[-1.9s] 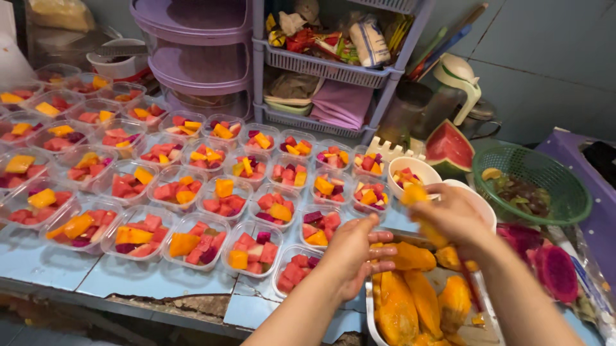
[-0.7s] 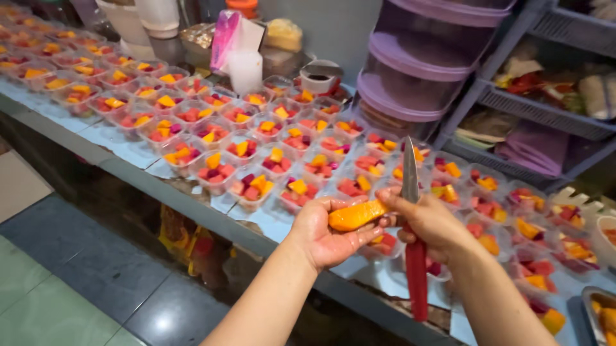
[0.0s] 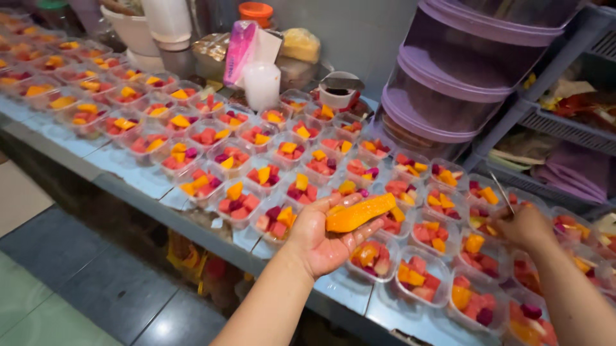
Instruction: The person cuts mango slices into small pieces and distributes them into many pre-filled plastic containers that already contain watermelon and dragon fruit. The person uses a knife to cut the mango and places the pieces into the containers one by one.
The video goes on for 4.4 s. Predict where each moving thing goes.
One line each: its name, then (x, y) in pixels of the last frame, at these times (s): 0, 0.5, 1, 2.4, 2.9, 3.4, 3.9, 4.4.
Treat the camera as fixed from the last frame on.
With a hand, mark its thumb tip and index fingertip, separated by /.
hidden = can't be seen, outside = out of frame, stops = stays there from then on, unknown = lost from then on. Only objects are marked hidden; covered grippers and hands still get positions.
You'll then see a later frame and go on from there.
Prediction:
red-handled kitchen knife: (512, 211) (455, 195) (438, 197) (401, 191) (384, 190) (370, 190) (303, 172) (230, 150)
long peeled mango slice: (361, 212) (436, 238) (418, 239) (348, 181) (342, 193) (325, 185) (261, 159) (207, 135)
left hand: (337, 192)/(360, 194) (385, 187)/(450, 210) (379, 188)/(432, 218) (357, 170)/(361, 176) (361, 182)/(365, 191) (332, 164)/(338, 182) (260, 141)/(269, 152) (207, 118)/(216, 130)
right hand: (490, 223)/(498, 221) (420, 216)/(413, 206) (401, 207)/(401, 205) (403, 160)/(390, 178) (362, 170)/(364, 179) (364, 148)/(354, 165) (301, 124)/(289, 148) (233, 109)/(226, 129)

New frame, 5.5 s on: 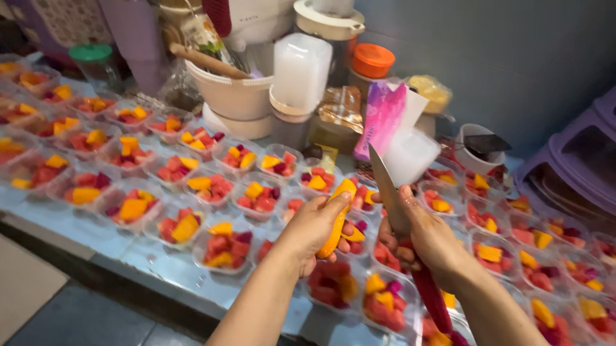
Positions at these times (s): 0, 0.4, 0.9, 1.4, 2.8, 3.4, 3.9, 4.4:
red-handled kitchen knife: (407, 238) (312, 207) (274, 185) (291, 193) (233, 188) (210, 191) (202, 139) (215, 136)
long peeled mango slice: (337, 217) (265, 186) (229, 182) (213, 186) (204, 197) (186, 212) (142, 158) (128, 155)
left hand: (346, 195)/(349, 210) (274, 163)/(282, 178) (242, 166)/(247, 178) (224, 170)/(228, 184) (217, 182)/(228, 190) (201, 198)/(205, 209) (154, 144)/(161, 150) (136, 141)/(143, 149)
right hand: (405, 183)/(398, 242) (315, 158)/(303, 201) (274, 147)/(265, 175) (291, 156)/(285, 196) (221, 172)/(232, 171) (200, 177)/(213, 188) (187, 120)/(204, 138) (199, 111)/(213, 129)

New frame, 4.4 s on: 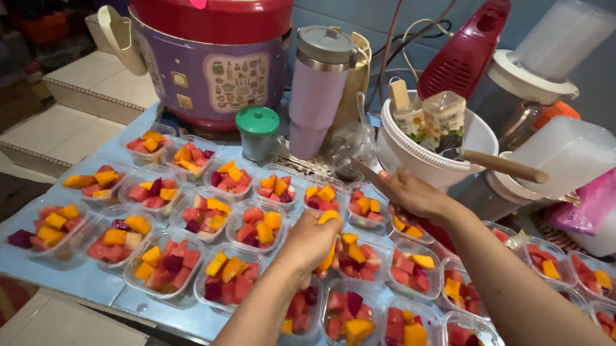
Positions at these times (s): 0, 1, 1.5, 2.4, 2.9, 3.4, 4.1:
red-handled kitchen knife: (402, 204) (402, 236) (365, 246) (306, 177) (287, 169) (284, 168) (357, 202)
long peeled mango slice: (328, 240) (307, 242) (306, 256) (274, 256) (275, 252) (268, 253) (288, 247)
left hand: (339, 224)/(341, 231) (295, 217)/(315, 230) (298, 233)/(312, 245) (268, 236)/(280, 245) (274, 233)/(282, 242) (264, 238)/(274, 241) (291, 236)/(297, 235)
right hand: (381, 173)/(390, 192) (386, 221)/(388, 214) (349, 242)/(351, 237) (287, 177)/(282, 169) (278, 187)/(273, 172) (278, 187)/(272, 174) (329, 183)/(323, 189)

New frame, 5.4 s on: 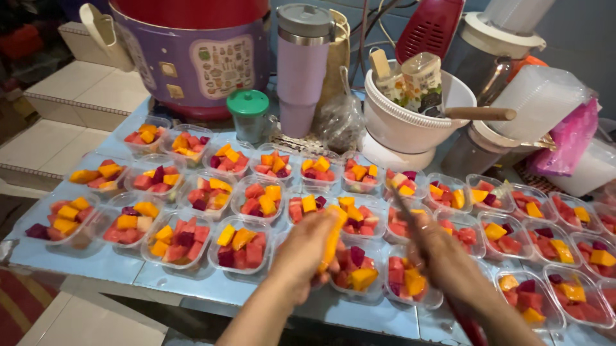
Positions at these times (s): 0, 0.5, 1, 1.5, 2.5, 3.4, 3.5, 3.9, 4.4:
red-handled kitchen knife: (430, 259) (480, 227) (468, 255) (413, 243) (422, 240) (460, 260) (461, 265) (586, 294) outside
long peeled mango slice: (331, 237) (312, 222) (332, 221) (372, 234) (398, 242) (387, 233) (394, 233) (444, 231) (535, 256)
left hand: (332, 215)/(337, 223) (301, 195)/(319, 205) (324, 198)/(338, 208) (390, 223)/(388, 228) (416, 238)/(405, 246) (397, 216)/(402, 226) (400, 215)/(407, 224) (455, 222)/(452, 226) (553, 247)/(540, 256)
right hand: (425, 217)/(413, 246) (452, 212)/(456, 223) (444, 226)/(433, 234) (417, 226)/(394, 216) (423, 234)/(412, 233) (455, 216)/(440, 235) (447, 238)/(449, 254) (586, 247)/(568, 278) outside

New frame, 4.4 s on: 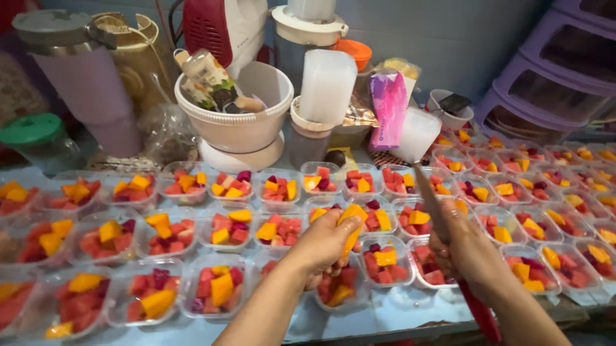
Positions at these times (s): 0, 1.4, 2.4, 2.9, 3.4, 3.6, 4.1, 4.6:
red-handled kitchen knife: (451, 250) (408, 250) (455, 242) (502, 233) (531, 200) (522, 182) (520, 177) (497, 185)
long peeled mango slice: (350, 229) (365, 247) (408, 223) (410, 210) (463, 189) (483, 181) (489, 179) (479, 189)
left hand: (359, 218)/(358, 228) (371, 235)/(371, 242) (386, 201)/(406, 202) (408, 206)/(421, 205) (475, 184)/(470, 190) (494, 179)/(485, 182) (506, 176)/(486, 177) (491, 189)/(475, 193)
right hand: (447, 202)/(444, 244) (401, 225)/(381, 241) (420, 232)/(419, 219) (472, 212)/(477, 202) (528, 174)/(504, 191) (525, 169)/(496, 174) (524, 170)/(498, 172) (496, 175)/(488, 187)

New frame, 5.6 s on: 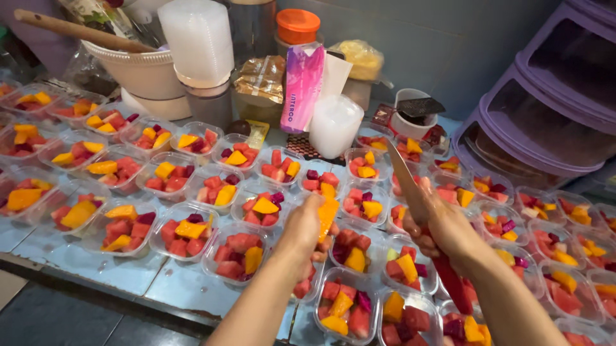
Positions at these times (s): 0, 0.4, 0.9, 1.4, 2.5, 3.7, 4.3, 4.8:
red-handled kitchen knife: (426, 226) (423, 249) (388, 257) (381, 253) (429, 270) (344, 302) (277, 282) (243, 274)
long peeled mango slice: (326, 216) (322, 219) (355, 246) (363, 250) (320, 225) (315, 261) (247, 242) (208, 236)
left hand: (317, 198)/(332, 215) (317, 203)/(327, 216) (365, 241)/(365, 249) (372, 245)/(367, 263) (323, 222)/(328, 226) (319, 262)/(324, 280) (235, 213)/(257, 229) (205, 213)/(221, 225)
right hand: (424, 179)/(401, 199) (422, 212)/(410, 243) (385, 244)/(364, 240) (376, 244)/(365, 246) (419, 224)/(412, 234) (340, 270)/(332, 293) (268, 257)/(277, 260) (230, 247)/(236, 254)

